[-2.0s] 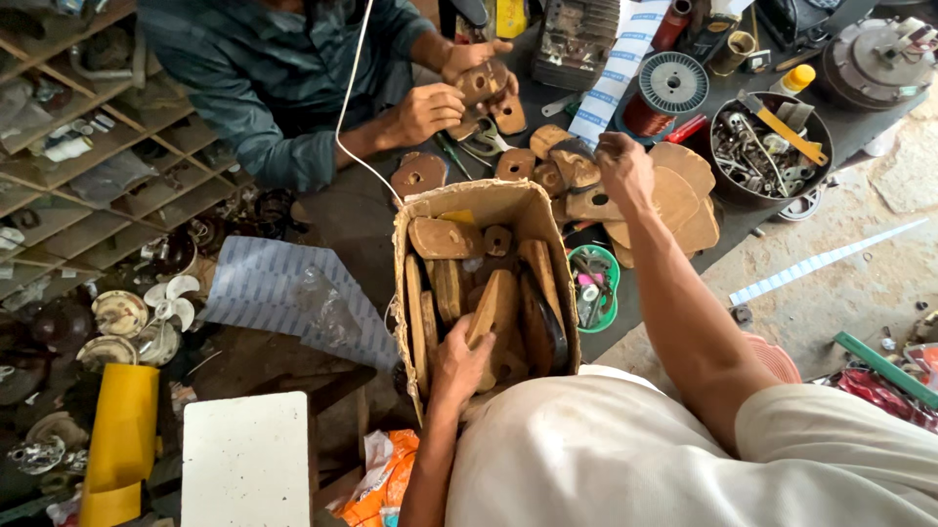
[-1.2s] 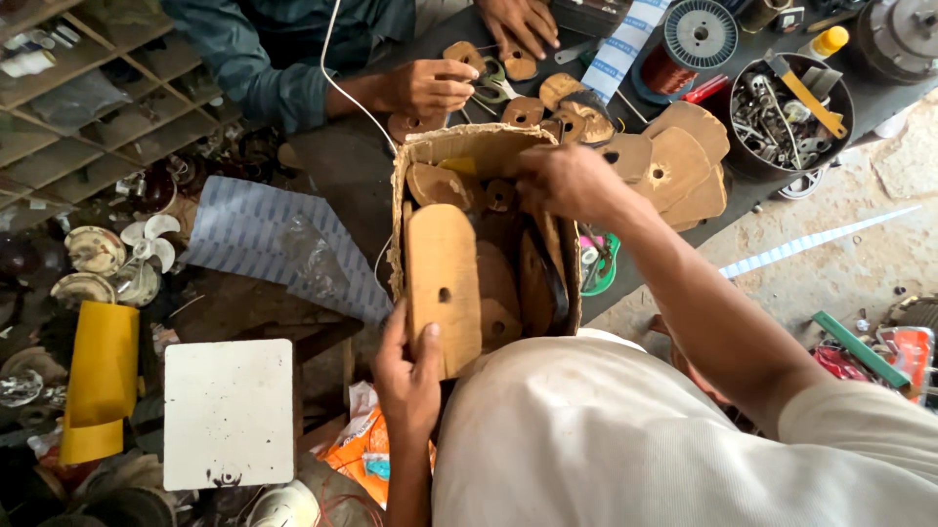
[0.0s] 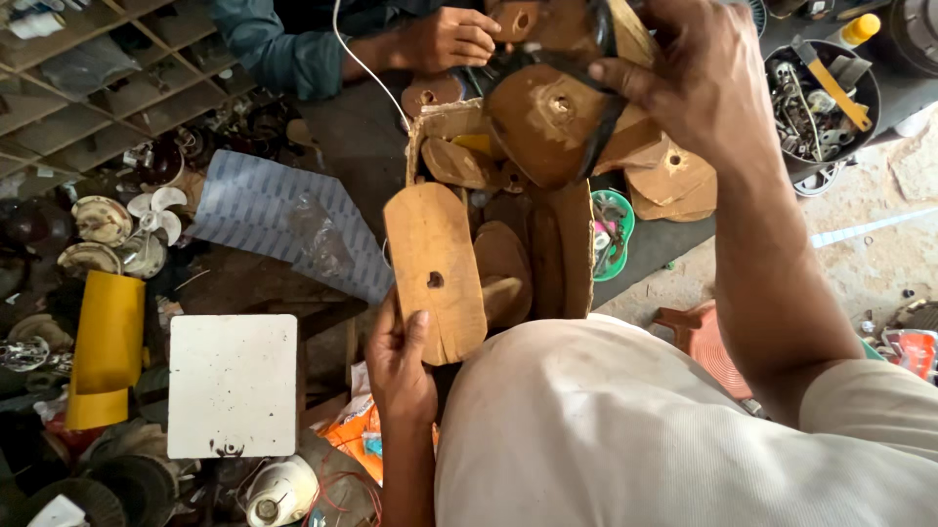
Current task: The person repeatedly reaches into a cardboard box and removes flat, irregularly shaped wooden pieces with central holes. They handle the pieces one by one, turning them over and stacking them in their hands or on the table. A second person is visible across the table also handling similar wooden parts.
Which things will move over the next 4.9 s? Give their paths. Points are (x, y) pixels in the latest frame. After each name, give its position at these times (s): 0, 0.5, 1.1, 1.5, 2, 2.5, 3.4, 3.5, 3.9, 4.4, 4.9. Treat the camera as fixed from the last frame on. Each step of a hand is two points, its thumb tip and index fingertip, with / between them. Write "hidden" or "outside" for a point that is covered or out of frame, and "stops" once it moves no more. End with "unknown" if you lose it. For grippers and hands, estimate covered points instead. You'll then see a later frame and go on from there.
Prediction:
long light oval wooden plate: (435, 275) (401, 289) (346, 342) (323, 343) (323, 343) (338, 338) (410, 311) (407, 309) (388, 308) (347, 329) (321, 343)
large wooden plate with black strap: (564, 95) (482, 214) (367, 267) (340, 275) (338, 289) (363, 282) (473, 260) (471, 258) (441, 252) (392, 264) (355, 274)
thick tan oval wooden piece: (498, 297) (498, 297) (498, 297) (483, 249) (507, 157) stops
reddish oval wooden plate: (501, 252) hidden hidden hidden (490, 257) (495, 263) (629, 99) (622, 104) (612, 90) (511, 275) (511, 275)
left hand: (420, 313)/(412, 278) (391, 325)/(373, 290) (347, 364)/(357, 328) (321, 370)/(333, 333) (319, 372)/(338, 338) (337, 361)/(348, 326) (417, 319)/(398, 295) (416, 316)/(398, 294) (390, 320)/(388, 304) (350, 340)/(328, 313) (321, 355)/(313, 333)
right hand: (598, 72)/(619, 35) (487, 112)/(461, 72) (501, 250)/(471, 220) (531, 231)/(534, 212) (486, 269)/(471, 265) (519, 253)/(506, 252) (660, 116)/(653, 98) (656, 119)/(647, 104) (653, 103)/(645, 84) (558, 187)/(533, 172) (465, 217)/(439, 201)

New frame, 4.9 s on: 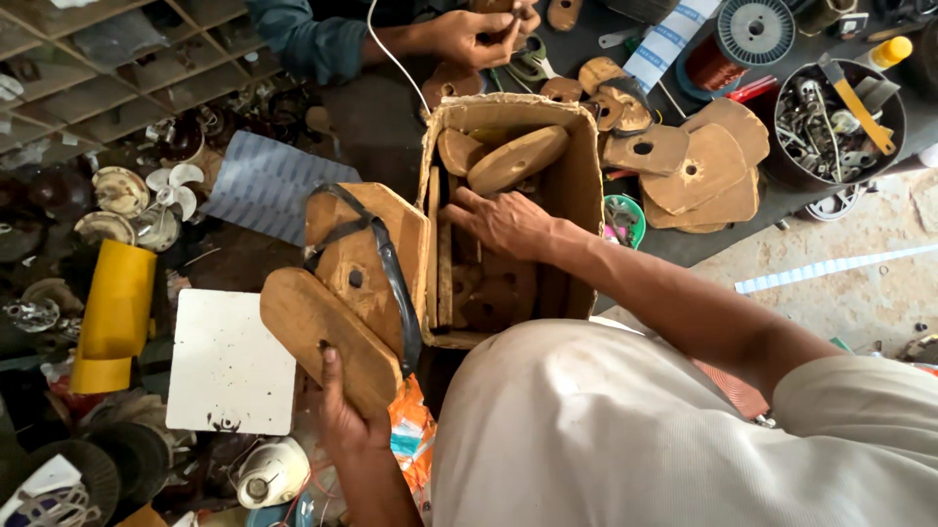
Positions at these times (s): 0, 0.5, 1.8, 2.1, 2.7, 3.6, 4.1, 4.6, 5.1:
long light oval wooden plate: (328, 343) (332, 343) (353, 332) (355, 338) (351, 323) (334, 340) (325, 341) (333, 331) (339, 338)
large wooden plate with black strap: (366, 275) (370, 278) (393, 273) (395, 278) (385, 254) (361, 270) (349, 274) (364, 260) (369, 268)
small pinkish wooden piece: hidden hidden (608, 97) (641, 126) (617, 108) stops
dark streaked wooden plate: hidden hidden hidden hidden hidden hidden (528, 195) (531, 203) (506, 210)
left hand: (328, 354)/(321, 331) (334, 353)/(323, 329) (374, 343)/(331, 316) (361, 350)/(322, 321) (346, 334)/(353, 311) (328, 350)/(330, 330) (320, 351)/(324, 330) (328, 343)/(331, 319) (335, 347)/(335, 325)
right hand: (478, 225)/(453, 207) (490, 225)/(461, 229) (637, 116)/(632, 107) (666, 136)/(675, 125) (501, 247)/(468, 214) (470, 240)/(463, 175) (580, 181)/(554, 135) (568, 199)/(570, 167) (477, 237)/(462, 184)

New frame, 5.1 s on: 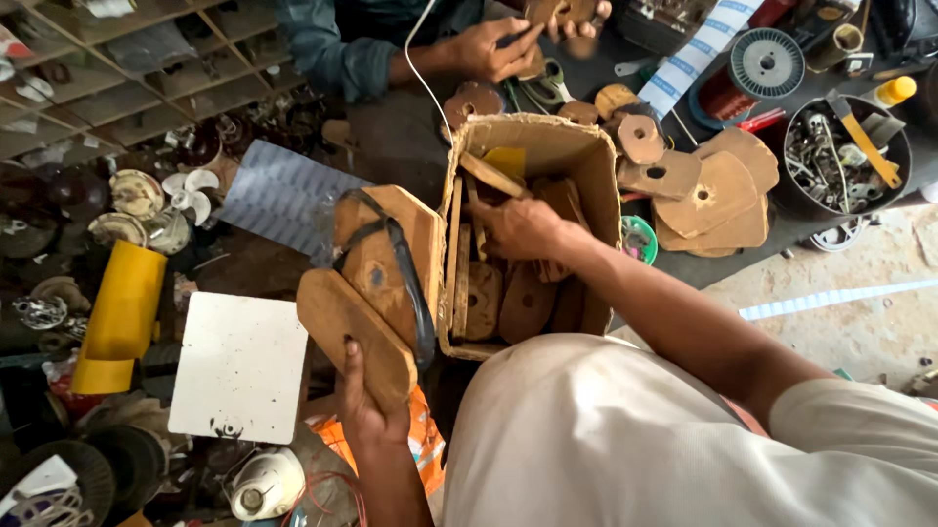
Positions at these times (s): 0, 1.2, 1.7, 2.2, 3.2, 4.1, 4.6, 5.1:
long light oval wooden plate: (353, 340) (355, 341) (346, 340) (343, 341) (346, 341) (343, 344) (337, 352) (344, 346)
large wooden plate with black strap: (387, 272) (386, 273) (373, 276) (370, 273) (372, 275) (365, 276) (356, 284) (366, 278)
large tan oval wooden plate: (462, 278) (462, 278) (472, 255) (490, 253) (443, 243) stops
thin brown oblong wooden plate: (476, 220) (534, 202) (534, 202) (527, 203) (511, 205) (511, 198) (511, 198) (521, 206)
rectangular tan wooden piece: (482, 300) (482, 300) (482, 300) (482, 300) (482, 300) (482, 300) (477, 299) (474, 278)
left hand: (350, 348)/(350, 326) (348, 349)/(350, 327) (343, 351)/(342, 329) (337, 353)/(339, 329) (343, 353)/(349, 329) (339, 355)/(342, 332) (333, 362)/(336, 338) (340, 357)/(344, 334)
right hand: (492, 249)/(480, 197) (455, 255)/(471, 186) (475, 250)/(470, 219) (515, 251)/(510, 213) (495, 221)/(481, 207) (485, 272)/(484, 238) (494, 252)/(499, 243) (491, 220)/(491, 221)

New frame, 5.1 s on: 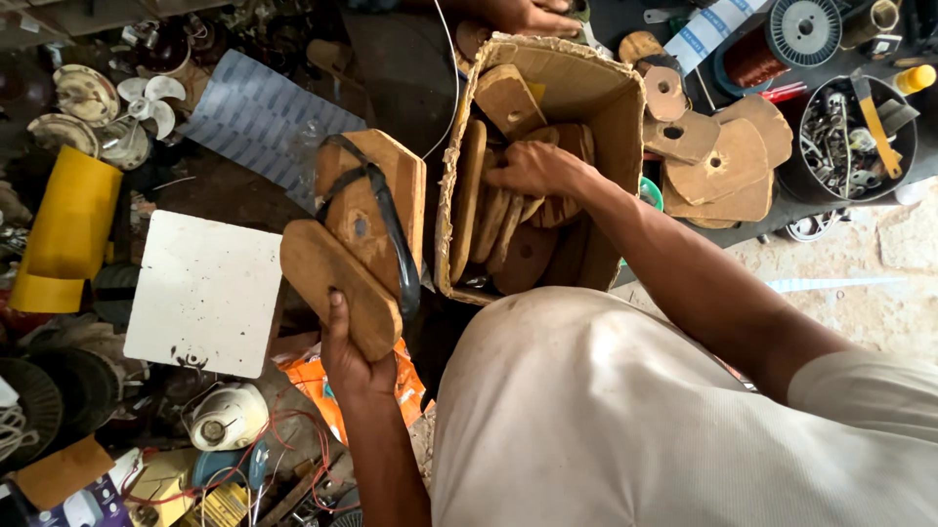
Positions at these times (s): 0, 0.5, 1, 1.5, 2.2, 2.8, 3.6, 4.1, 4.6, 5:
long light oval wooden plate: (339, 290) (336, 294) (332, 299) (331, 297) (329, 300) (325, 303) (326, 303) (328, 302) (325, 295) (328, 287)
large wooden plate with black strap: (369, 221) (362, 225) (357, 232) (357, 228) (353, 231) (346, 235) (348, 234) (349, 233) (349, 230) (356, 223)
reddish oval wooden plate: (523, 255) (523, 255) (523, 255) (513, 272) hidden hidden hidden hidden hidden hidden
dark streaked wooden plate: (564, 183) (564, 183) (564, 183) (564, 183) (564, 183) (564, 183) (564, 183) (564, 183) (563, 193) (574, 199)
thin brown oblong wooden plate: (535, 168) (490, 177) stops
rectangular tan wooden piece: (495, 227) (482, 175) stops
left hand: (335, 300)/(338, 278) (331, 302)/(337, 282) (326, 308)/(330, 286) (327, 306)/(327, 286) (325, 310)/(326, 288) (319, 313)/(322, 293) (318, 311)/(321, 289) (319, 310)/(321, 292) (319, 302)/(324, 283) (323, 295)/(326, 276)
right hand: (500, 180)/(498, 182) (470, 157)/(481, 167) (495, 97)/(505, 92) (511, 271)/(484, 264) (526, 250)/(510, 247) (547, 233)/(539, 222) (502, 246)/(489, 233) (514, 235)/(502, 229) (542, 165)/(517, 159) (579, 185)/(557, 171)

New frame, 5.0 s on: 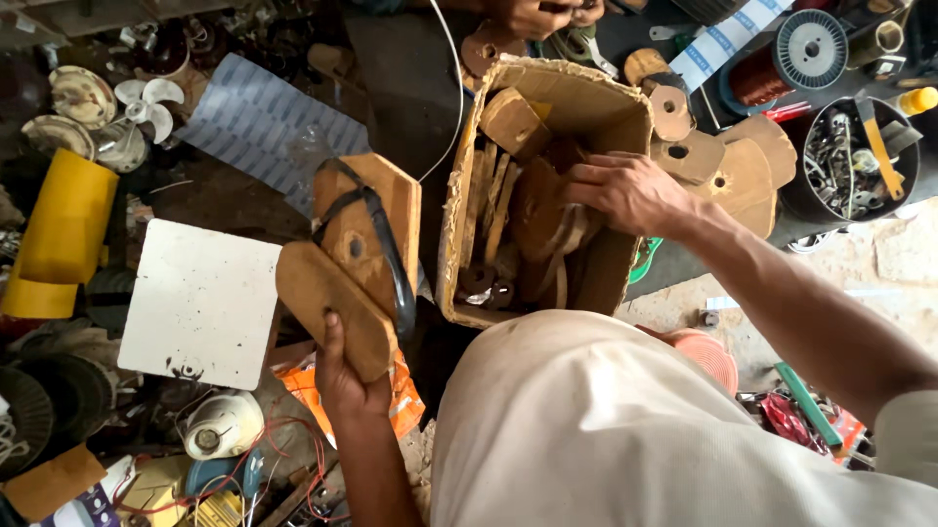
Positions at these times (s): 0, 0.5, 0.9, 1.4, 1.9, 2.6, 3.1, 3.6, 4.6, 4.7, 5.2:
long light oval wooden plate: (336, 310) (345, 302) (348, 300) (356, 296) (399, 263) (541, 219) (557, 242) (572, 256) (541, 269) stops
large wooden plate with black strap: (365, 244) (376, 237) (381, 233) (397, 231) (471, 213) (571, 176) (556, 206) (554, 243) (524, 249) stops
open cardboard box: (547, 190) (550, 195) (559, 206) (559, 206) (559, 206) (559, 206) (559, 206) (559, 206) (545, 208) stops
wide brown rounded wooden plate: (539, 208) (558, 190) (558, 190) (549, 199) (638, 146) (669, 149) (663, 156) (662, 159) (636, 175) (619, 177) (615, 174)
left hand: (331, 319)/(333, 298) (340, 311)/(340, 288) (341, 309)/(346, 290) (351, 306)/(350, 279) (419, 282)/(373, 255) (533, 265)/(499, 198) (547, 273)/(524, 223) (564, 305)/(528, 286) (459, 249)/(440, 190) (448, 257)/(436, 198) (453, 252)/(439, 203)
right hand: (593, 211)/(570, 196) (629, 179)/(623, 163) (571, 207)/(575, 127) (574, 222)/(553, 191) (676, 180)/(694, 147) (706, 192)/(731, 164) (698, 197)/(723, 166) (698, 203)/(718, 172) (678, 223)/(670, 197) (663, 238)/(648, 212) (510, 233)/(536, 206)

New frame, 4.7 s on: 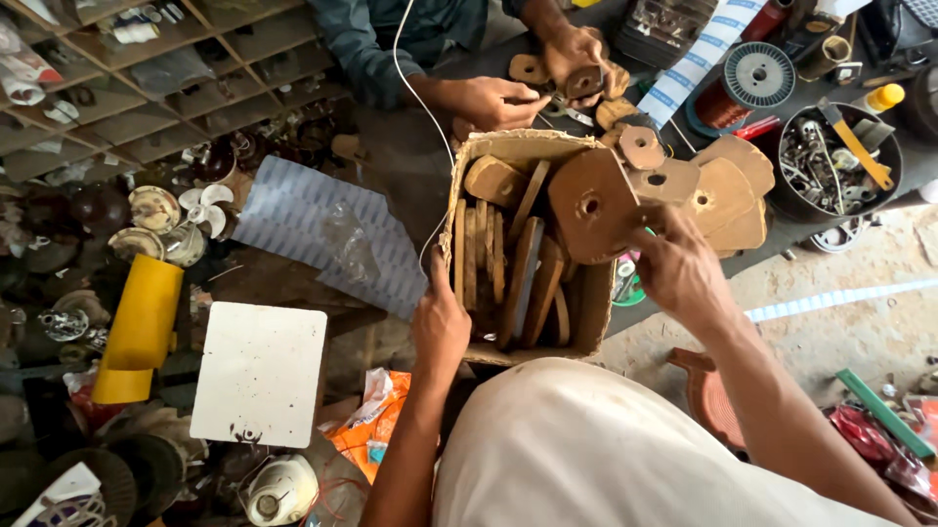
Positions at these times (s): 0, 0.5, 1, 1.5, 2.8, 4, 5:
right hand: (640, 257)/(621, 236) (502, 271)/(523, 243) (501, 241)/(506, 216) (482, 222)/(487, 214) (467, 260)/(487, 223) (484, 276)/(485, 252) (475, 319)/(477, 256)

